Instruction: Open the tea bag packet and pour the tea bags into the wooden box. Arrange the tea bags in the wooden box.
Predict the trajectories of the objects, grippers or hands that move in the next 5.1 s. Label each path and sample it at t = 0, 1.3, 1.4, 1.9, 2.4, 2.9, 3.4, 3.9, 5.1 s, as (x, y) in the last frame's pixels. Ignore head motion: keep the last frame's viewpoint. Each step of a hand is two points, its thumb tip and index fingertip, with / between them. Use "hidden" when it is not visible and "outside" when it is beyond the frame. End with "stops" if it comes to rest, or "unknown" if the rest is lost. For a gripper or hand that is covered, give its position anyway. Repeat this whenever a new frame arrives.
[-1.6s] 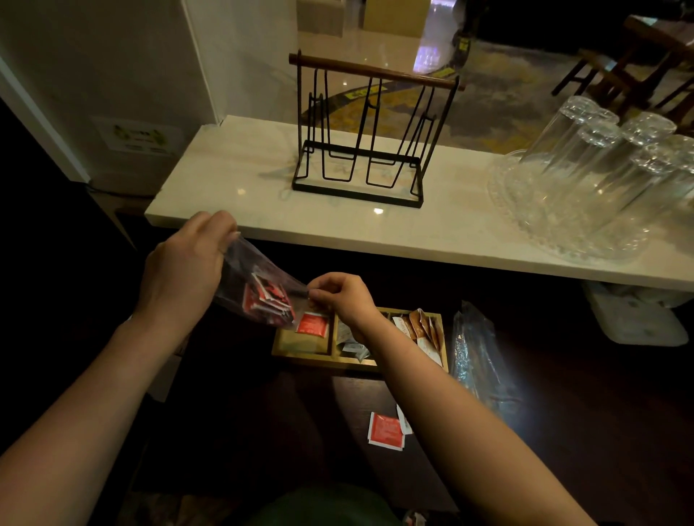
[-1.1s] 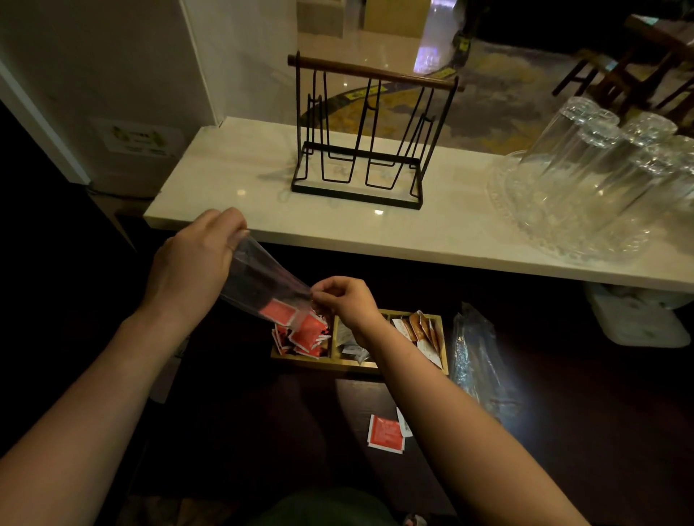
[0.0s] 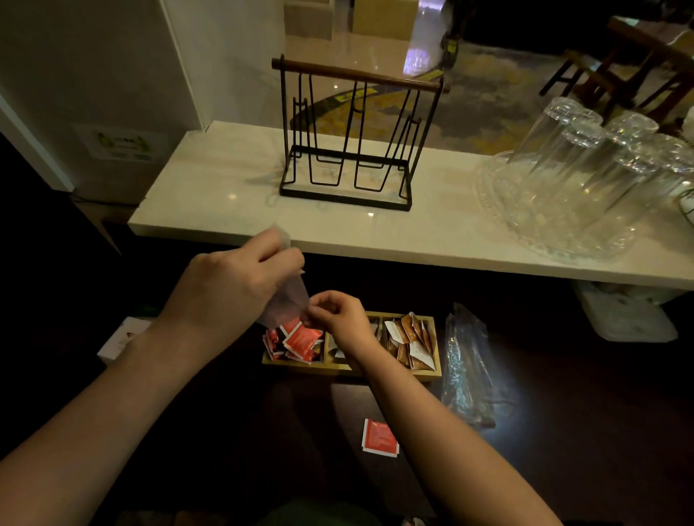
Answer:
clear plastic bag: (286, 295) (493, 322) (495, 327) (483, 361) stops
bunch of red tea bags: (294, 341) (294, 341) (294, 341) (294, 341) (309, 332) (304, 327) (298, 332) (306, 337) (310, 337)
red tea bag: (381, 438) (381, 438) (381, 438) (381, 438) (381, 438) (371, 431) (334, 412) (304, 330) hidden
brown and white tea bag: (405, 421) (405, 421) (405, 421) (405, 421) (385, 412) (366, 404) (348, 396) (408, 330) hidden
left hand: (288, 277)/(290, 266) (291, 352)/(269, 318) (297, 350)/(276, 315) (304, 348)/(291, 316) (320, 351)/(326, 321) (324, 345)/(318, 317) (345, 407)/(350, 397) (302, 318)/(298, 317) (307, 335)/(306, 310)
right hand: (311, 307)/(306, 306) (555, 352)/(559, 344) (554, 361)/(560, 353) (508, 378)/(509, 376) (382, 441)/(383, 391) (379, 425)/(376, 402) (329, 412)/(341, 397) (400, 342)/(408, 334) (393, 353)/(382, 322)

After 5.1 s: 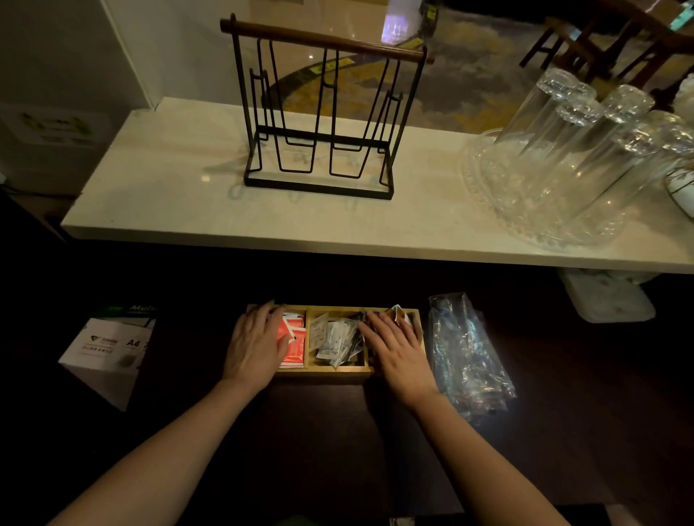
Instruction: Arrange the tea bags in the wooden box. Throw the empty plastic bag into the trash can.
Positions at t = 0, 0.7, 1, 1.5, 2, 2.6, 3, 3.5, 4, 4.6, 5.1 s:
clear plastic bag: (471, 354) (471, 354) (471, 354) (471, 354) (471, 354) (471, 354) (455, 356) (436, 365) (450, 342) (355, 375) (332, 389)
crinkled clear plastic bags: (465, 368) (465, 368) (465, 368) (465, 368) (465, 368) (465, 368) (450, 366) (433, 372) (441, 348) (350, 369) (329, 383)
bunch of red tea bags: (288, 341) (290, 330) (291, 329) (297, 328) (278, 347) stops
left hand: (285, 338)/(283, 311) (297, 346)/(295, 329) (296, 348)/(297, 330) (300, 344)/(294, 321) (294, 340)/(286, 306) (287, 362)/(276, 322) (267, 372)/(247, 337) (267, 391)/(256, 359) (317, 341)/(317, 324) (341, 339)/(338, 323) (338, 363)/(328, 333)
right hand: (377, 353)/(365, 320) (351, 349)/(360, 312) (372, 332)/(375, 322) (367, 334)/(367, 315) (387, 339)/(407, 311) (421, 340)/(430, 319) (450, 353)/(493, 358) (431, 370)/(438, 370) (435, 342)/(442, 320) (389, 330)/(388, 314) (353, 334)/(358, 289)

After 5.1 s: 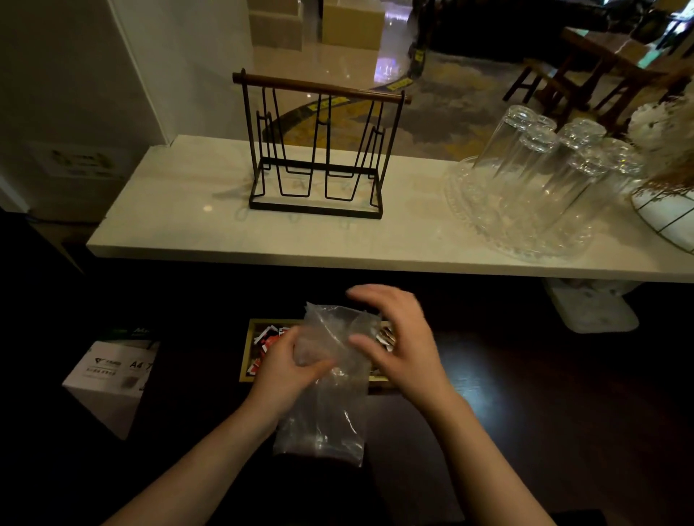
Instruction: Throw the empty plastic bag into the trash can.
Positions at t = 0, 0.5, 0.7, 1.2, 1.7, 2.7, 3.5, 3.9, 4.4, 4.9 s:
clear plastic bag: (329, 385) (322, 377) (333, 381) (351, 400) (330, 388) (335, 375) (341, 382) (340, 399) (377, 349) (493, 465)
crinkled clear plastic bags: (326, 385) (317, 380) (327, 383) (325, 376) (330, 383) (335, 376) (342, 381) (341, 397) (381, 346) (509, 463)
left hand: (334, 364)/(325, 336) (323, 358)/(312, 329) (329, 344)/(319, 322) (297, 327)/(306, 327) (335, 333)/(335, 333) (333, 365)/(325, 328) (287, 337)/(310, 333) (336, 416)/(336, 384) (364, 371)/(364, 356) (455, 464)/(454, 454)
right hand: (346, 332)/(350, 293) (359, 319)/(383, 332) (343, 341)/(355, 317) (361, 371)/(360, 346) (323, 355)/(320, 345) (361, 319)/(365, 311) (377, 377)/(376, 386) (369, 373)/(364, 388) (333, 399)/(338, 381) (471, 467)/(453, 457)

